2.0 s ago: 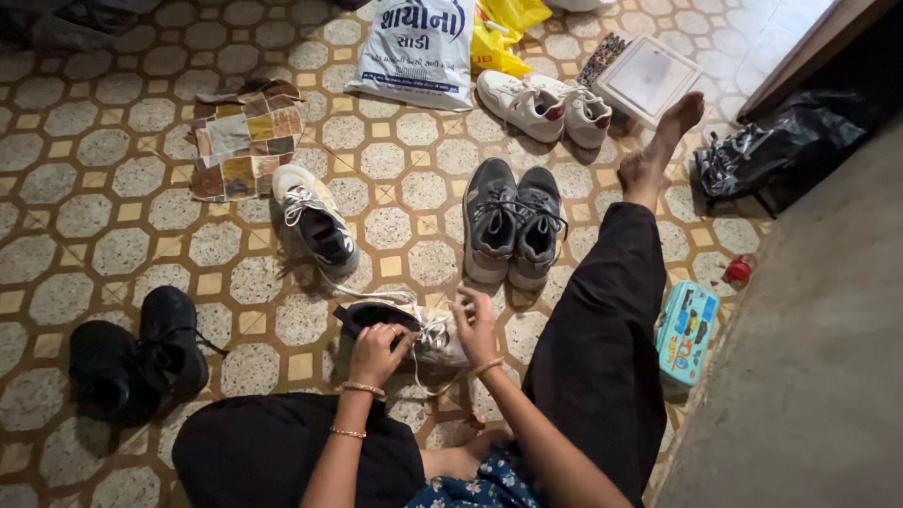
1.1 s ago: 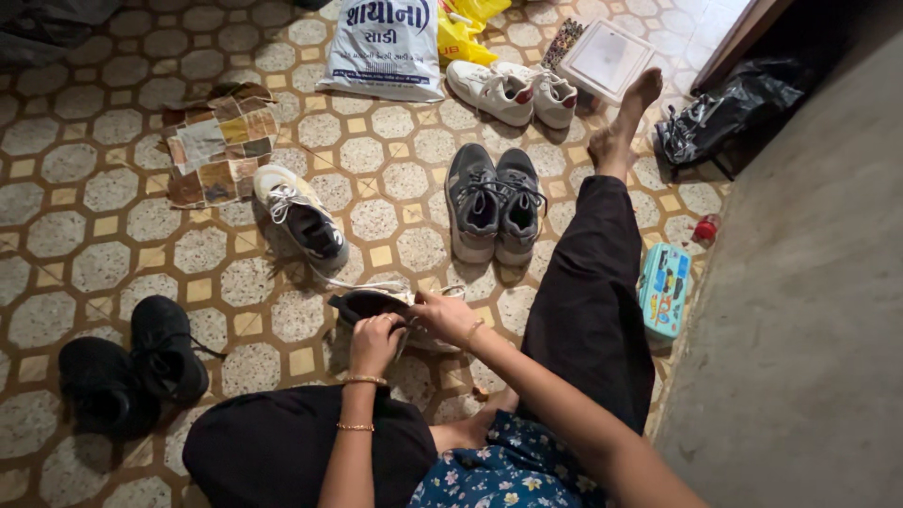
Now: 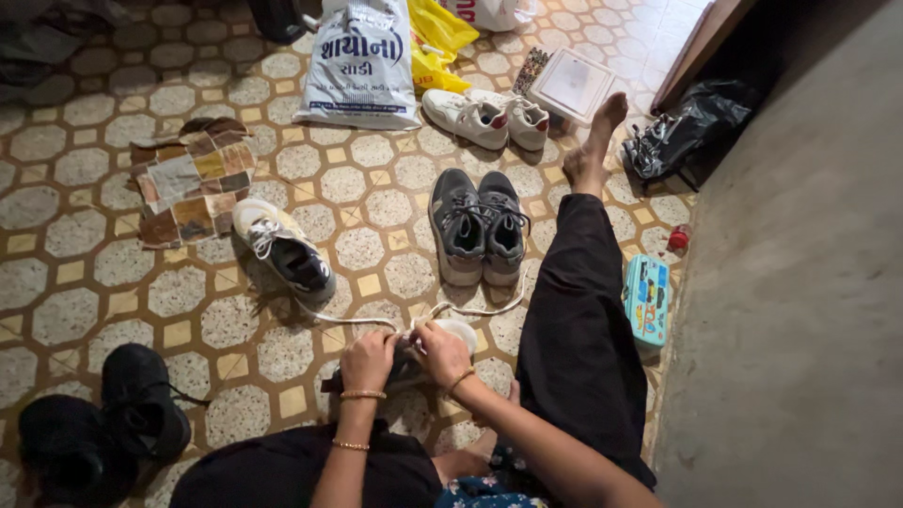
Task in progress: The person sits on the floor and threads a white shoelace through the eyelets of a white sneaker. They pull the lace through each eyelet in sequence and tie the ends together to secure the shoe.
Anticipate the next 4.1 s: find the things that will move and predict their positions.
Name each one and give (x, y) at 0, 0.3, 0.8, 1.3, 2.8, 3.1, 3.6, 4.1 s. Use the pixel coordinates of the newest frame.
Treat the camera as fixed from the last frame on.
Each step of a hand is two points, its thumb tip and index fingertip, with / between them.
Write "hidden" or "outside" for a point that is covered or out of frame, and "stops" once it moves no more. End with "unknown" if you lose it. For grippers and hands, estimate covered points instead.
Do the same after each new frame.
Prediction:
white sneaker with black heel: (404, 356) (409, 349) (399, 349) (403, 351) (416, 353) (415, 359) (420, 358) (423, 365)
white shoelace: (420, 322) (402, 327) (404, 321) (420, 316) (426, 328) stops
left hand: (397, 335)/(388, 339) (398, 345)/(383, 348) (390, 337)/(380, 341) (394, 339)/(386, 345) (416, 338)/(415, 330) (380, 332)/(379, 339) (424, 335)/(422, 327) (416, 342)/(407, 328)
right hand: (409, 348)/(415, 341) (402, 341)/(408, 335) (423, 327)/(425, 316) (479, 281)/(487, 277) (419, 362)/(438, 347) (434, 346)/(440, 352) stops

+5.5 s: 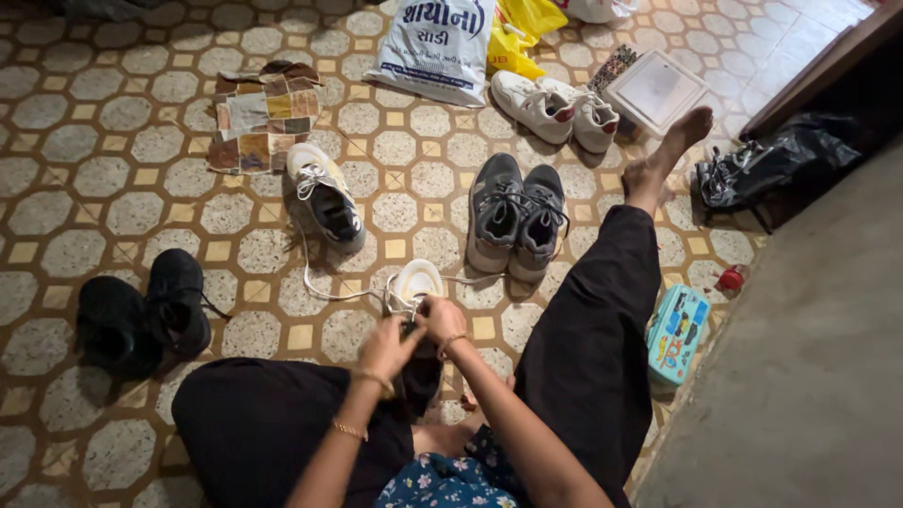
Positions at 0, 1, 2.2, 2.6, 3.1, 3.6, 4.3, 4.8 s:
white sneaker with black heel: (419, 333) (371, 285) (390, 291) (412, 315) (415, 315) (423, 311) (428, 314) (423, 319)
white shoelace: (402, 302) (365, 262) (416, 271) (415, 286) (425, 285) (435, 285) (435, 287) (353, 281)
left hand: (419, 323)/(403, 316) (362, 272)/(359, 270) (373, 274)/(369, 273) (392, 298)/(389, 297) (419, 289)/(412, 285) (430, 289)/(426, 279) (435, 288)/(436, 286) (266, 265)/(257, 273)
right hand: (416, 316)/(423, 310) (380, 264)/(389, 264) (568, 260)/(575, 266) (412, 312)/(438, 289) (434, 301)/(437, 303) (439, 299)/(442, 303) stops

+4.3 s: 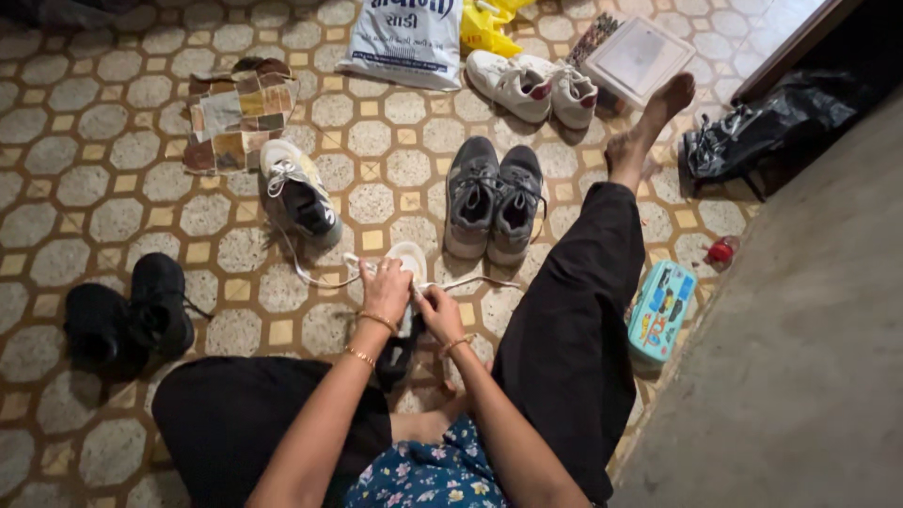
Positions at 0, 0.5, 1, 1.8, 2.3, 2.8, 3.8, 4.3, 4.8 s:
white sneaker with black heel: (401, 312) (398, 317) (392, 314) (371, 303) (366, 299) (373, 304) (375, 312) (390, 326) (393, 333)
white shoelace: (406, 285) (326, 281) (340, 282) (351, 277) (348, 269) (354, 271) (396, 280) (393, 294) (411, 303)
left hand: (406, 286)/(407, 284) (235, 270)/(226, 278) (393, 303)/(381, 287) (353, 285)/(356, 289) (350, 282)/(352, 282) (358, 284)/(357, 280) (363, 289)/(366, 284) (381, 307)/(381, 303) (367, 299)/(384, 298)
right hand: (420, 301)/(424, 302) (418, 301)/(424, 302) (405, 284)/(406, 278) (416, 273)/(423, 266) (425, 246)/(427, 244) (377, 277)/(379, 272) (525, 276)/(535, 277) (411, 300)/(420, 298) (415, 298)/(420, 296)

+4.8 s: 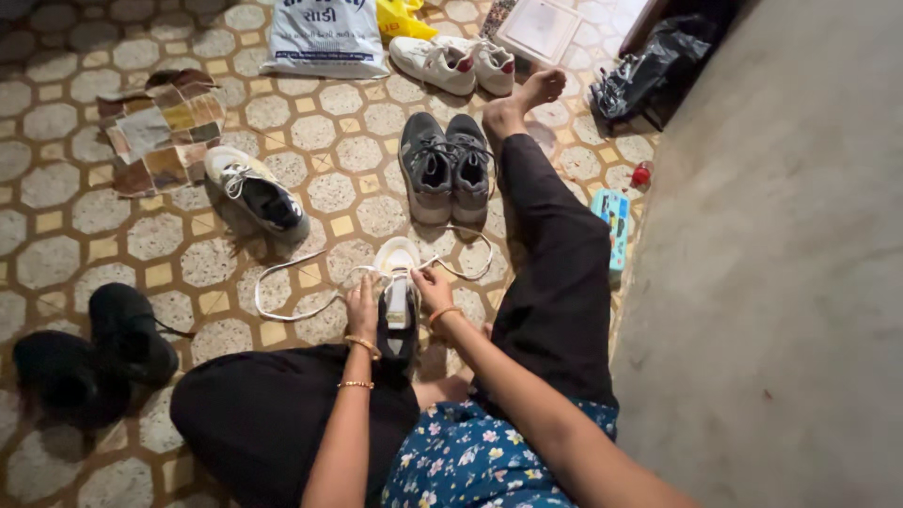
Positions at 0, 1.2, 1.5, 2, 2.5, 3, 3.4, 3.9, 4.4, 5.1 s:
white sneaker with black heel: (398, 303) (391, 285) (387, 283) (379, 294) (390, 282) stops
white shoelace: (406, 274) (417, 239) (518, 203) (499, 240) (532, 213) (543, 217) (535, 209) (525, 207) (511, 211) (506, 214)
left hand: (366, 276)/(379, 275) (398, 267)/(366, 240) (393, 265)/(356, 241) (394, 270)/(355, 249) (384, 272)/(371, 264) (373, 266)/(364, 265) (379, 234)/(384, 234) (391, 259)/(399, 249) (375, 242)/(372, 240) (379, 265)/(368, 259)
right hand: (411, 267)/(412, 266) (479, 198)/(471, 208) (610, 157)/(612, 167) (575, 171)/(598, 164) (398, 257)/(411, 261) (473, 220)/(462, 221) (414, 246)/(410, 257) (411, 258)/(412, 267) (380, 248)/(378, 242) (364, 229)/(358, 231)

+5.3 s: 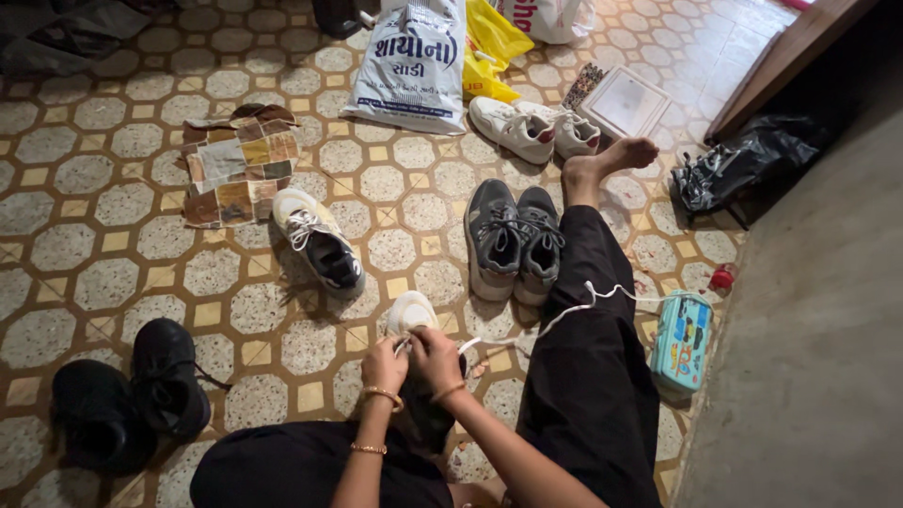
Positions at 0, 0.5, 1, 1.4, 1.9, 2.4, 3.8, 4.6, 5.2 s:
white sneaker with black heel: (422, 368) (420, 366) (415, 369) (412, 371) (414, 372) (410, 369) (413, 373) (430, 357) (432, 348)
white shoelace: (553, 319) (545, 313) (538, 316) (535, 321) (503, 333) (388, 346) (525, 332) (538, 371) (475, 345)
left hand: (404, 346)/(403, 338) (405, 347)/(404, 339) (404, 350)/(403, 341) (403, 349)/(399, 343) (368, 324)/(365, 325) (98, 406)/(60, 418) (375, 343)/(373, 327) (406, 344)/(398, 341) (410, 349)/(402, 355)
right hand: (412, 336)/(412, 330) (415, 346)/(419, 326) (417, 345)/(431, 310) (413, 344)/(420, 326) (417, 349)/(422, 322) (408, 349)/(410, 320) (805, 296)/(791, 288) (883, 353)/(857, 352) (433, 360)/(425, 349)

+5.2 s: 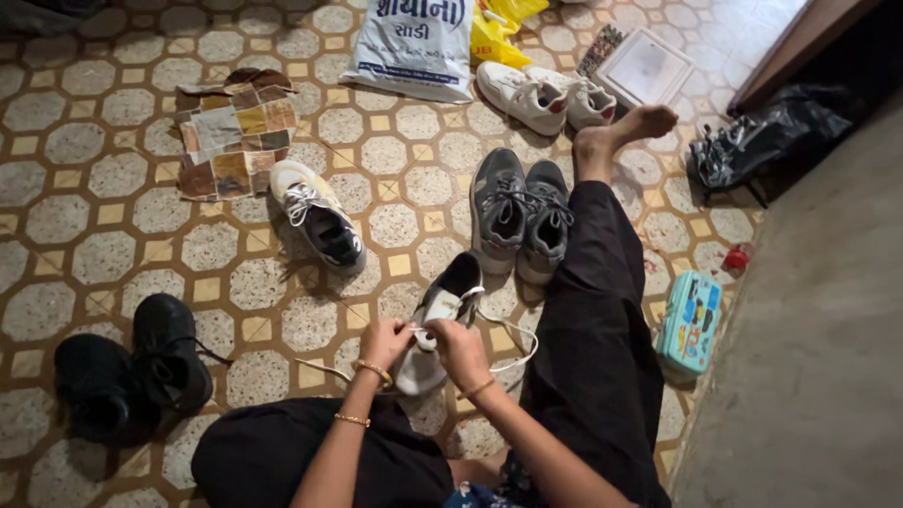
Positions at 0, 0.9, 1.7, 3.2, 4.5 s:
white sneaker with black heel: (436, 325) (436, 318) (438, 319) (440, 313) (454, 303)
white shoelace: (480, 322) (475, 312) (474, 309) (422, 331) (441, 324)
left hand: (413, 323)/(406, 329) (408, 328)/(407, 339) (406, 338)/(406, 332) (398, 324)/(393, 321) (372, 327)/(361, 320)
right hand: (436, 337)/(429, 325) (430, 338)/(431, 332) (421, 341)/(424, 334) (452, 341)/(459, 338) (522, 315)/(529, 306)

